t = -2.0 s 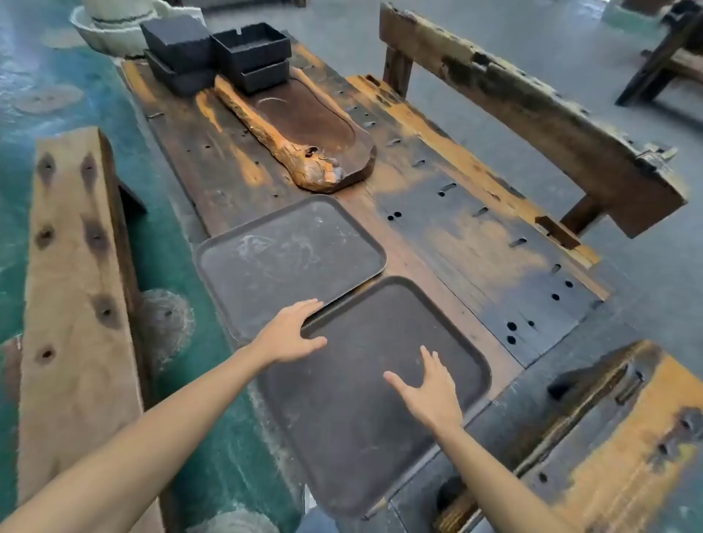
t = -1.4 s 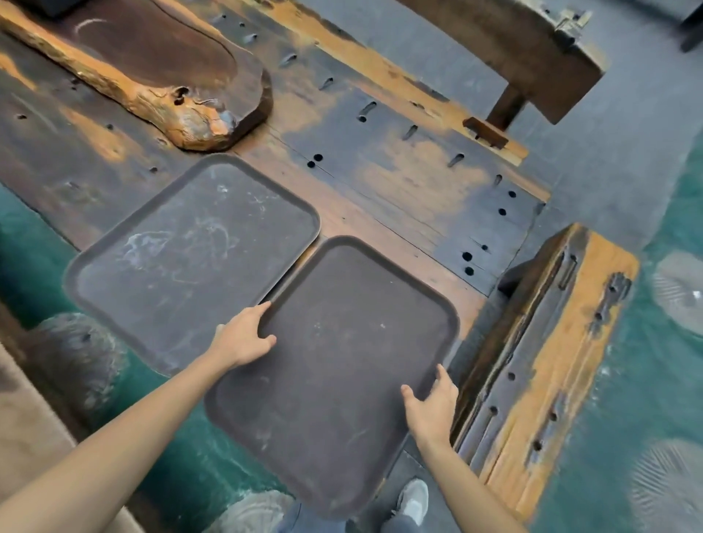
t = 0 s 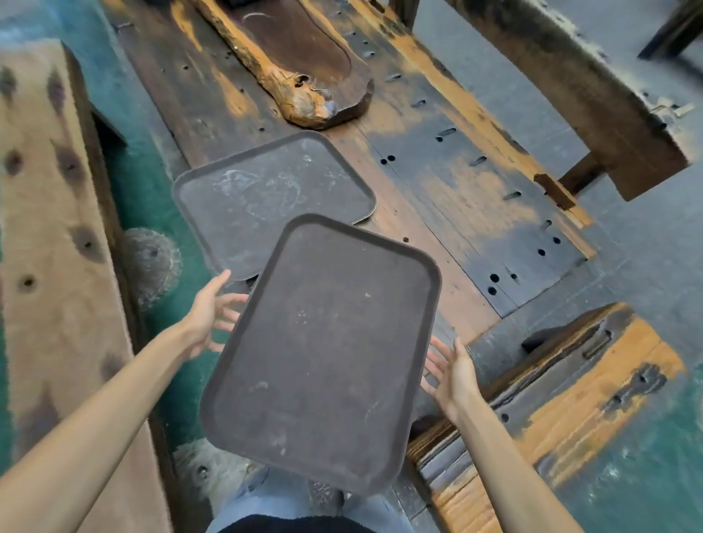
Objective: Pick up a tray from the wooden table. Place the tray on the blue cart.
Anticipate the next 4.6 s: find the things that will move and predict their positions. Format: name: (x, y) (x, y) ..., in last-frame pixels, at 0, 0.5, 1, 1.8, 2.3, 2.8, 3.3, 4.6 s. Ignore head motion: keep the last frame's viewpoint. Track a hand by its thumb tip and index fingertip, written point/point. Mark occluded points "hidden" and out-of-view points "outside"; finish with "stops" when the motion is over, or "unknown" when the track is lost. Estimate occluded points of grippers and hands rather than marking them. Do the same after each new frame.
dark brown tray: (327, 346) (310, 422) outside hidden hidden hidden hidden hidden
left hand: (230, 273)/(255, 303) (146, 447)/(195, 437) outside unknown
right hand: (454, 340)/(425, 340) (433, 333)/(407, 348) (318, 450)/(293, 487) outside unknown

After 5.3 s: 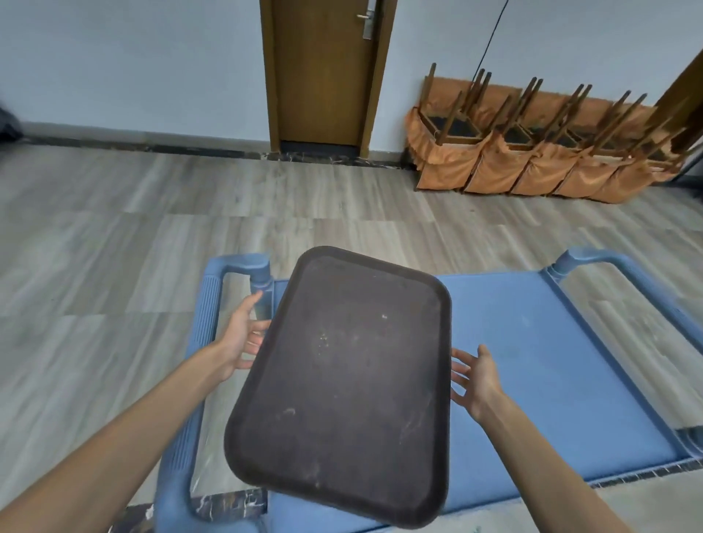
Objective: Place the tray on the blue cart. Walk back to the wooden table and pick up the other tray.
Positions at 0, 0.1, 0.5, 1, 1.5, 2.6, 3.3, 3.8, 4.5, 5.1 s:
dark brown tray: (348, 376) (341, 371) (319, 360) (333, 365) (365, 370) hidden hidden hidden hidden hidden
left hand: (261, 292)/(282, 330) (253, 296)/(274, 331) (230, 304)/(249, 334) (263, 326)/(272, 337) (300, 356)/(275, 321) outside unknown
right hand: (477, 350)/(443, 354) (464, 341)/(432, 346) (423, 320)/(396, 329) (417, 320)/(403, 332) (365, 337)/(365, 300) outside unknown

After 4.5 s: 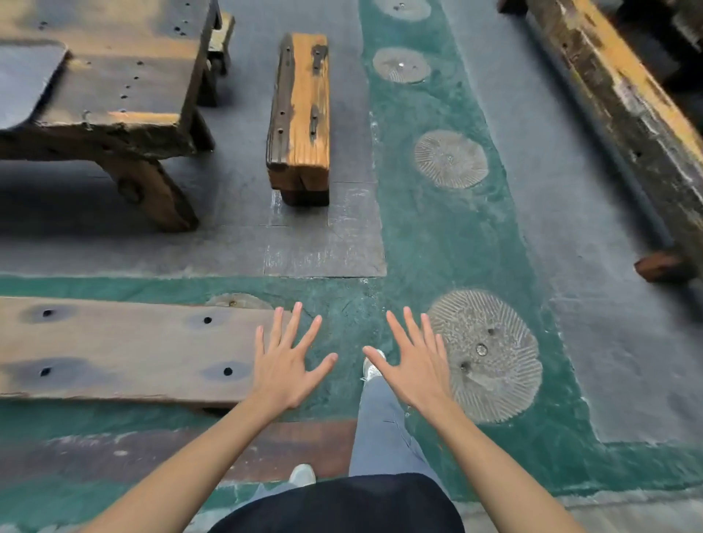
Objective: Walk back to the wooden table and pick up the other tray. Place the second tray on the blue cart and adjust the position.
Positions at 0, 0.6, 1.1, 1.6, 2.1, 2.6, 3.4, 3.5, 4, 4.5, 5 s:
gray tray with white stains: (20, 82) (20, 82) (20, 82) (20, 82) (20, 82) (20, 82) outside outside outside (14, 82) (144, 95)
left hand: (333, 356)/(317, 315) (337, 202)/(309, 188) (272, 156)/(240, 155) (175, 105)/(142, 107) (41, 88)/(2, 95) outside outside outside outside outside outside/(83, 21)
right hand: (369, 348)/(392, 311) (364, 192)/(367, 173) (300, 140)/(296, 124) (198, 83)/(193, 75) (65, 70)/(63, 64) outside outside outside (1, 30)/(2, 53) (70, 37)/(64, 52) (197, 72)/(192, 83)

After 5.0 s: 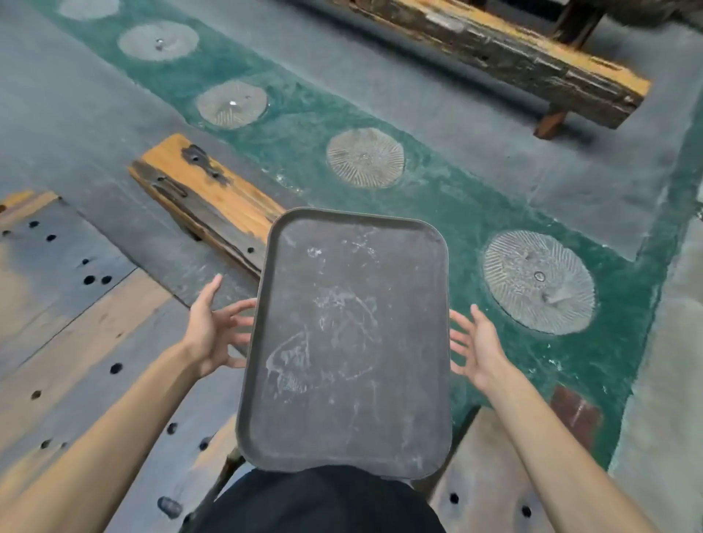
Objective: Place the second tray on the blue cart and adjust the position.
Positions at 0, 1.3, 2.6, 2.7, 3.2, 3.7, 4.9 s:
gray tray with white stains: (348, 339) (692, 298) outside outside outside outside hidden
left hand: (223, 278)/(264, 306) outside/(688, 222) outside outside outside unknown
right hand: (471, 306)/(442, 311) outside outside outside outside outside unknown

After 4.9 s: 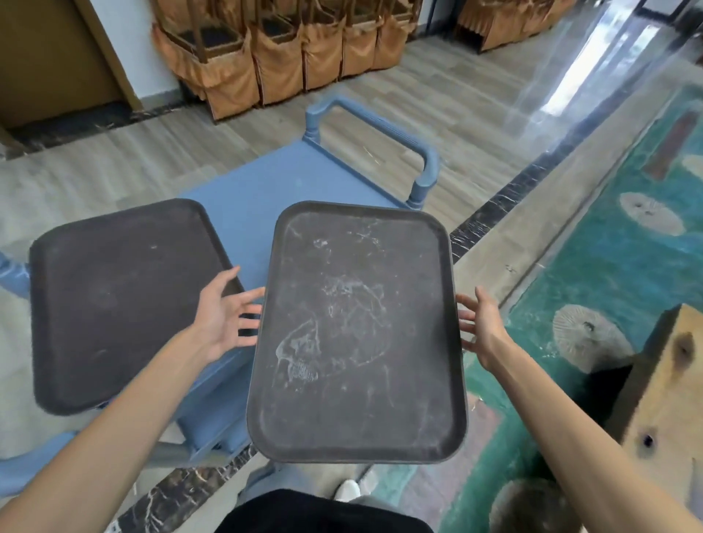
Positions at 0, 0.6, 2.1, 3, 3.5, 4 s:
dark brown tray: (130, 297) (130, 297) (130, 297) (151, 299) (161, 303) (160, 306)
gray tray with white stains: (359, 325) (319, 235) (311, 179) stops
left hand: (242, 271)/(276, 296) (224, 188)/(253, 213) (253, 164)/(250, 167) (199, 329)/(196, 313) (200, 324)/(208, 325) (233, 326)/(238, 313)
right hand: (477, 291)/(447, 298) (395, 183)/(378, 200) (341, 138)/(342, 137) (234, 252)/(227, 238) (243, 251)/(228, 239) (245, 241)/(228, 231)

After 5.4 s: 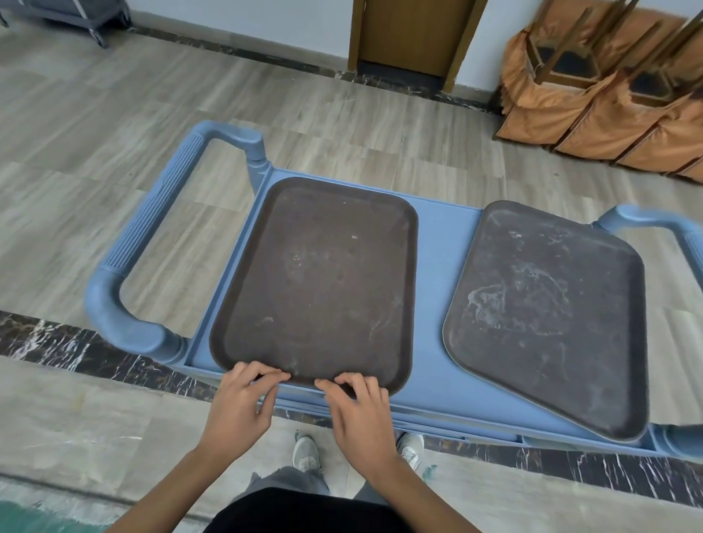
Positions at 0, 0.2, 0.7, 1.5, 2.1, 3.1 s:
dark brown tray: (321, 281) (284, 281) stops
gray tray with white stains: (549, 313) (549, 313) (549, 313) (541, 316) (516, 315) (530, 313)
left hand: (274, 392)/(287, 381) (274, 391)/(282, 369) (401, 326)/(404, 291) (469, 288)/(472, 274) (448, 307)/(448, 293) (524, 419)/(523, 404)
right hand: (333, 407)/(318, 386) (331, 386)/(324, 362) (511, 360)/(524, 335) (669, 367)/(650, 344) (636, 345)/(620, 333) (551, 423)/(543, 409)

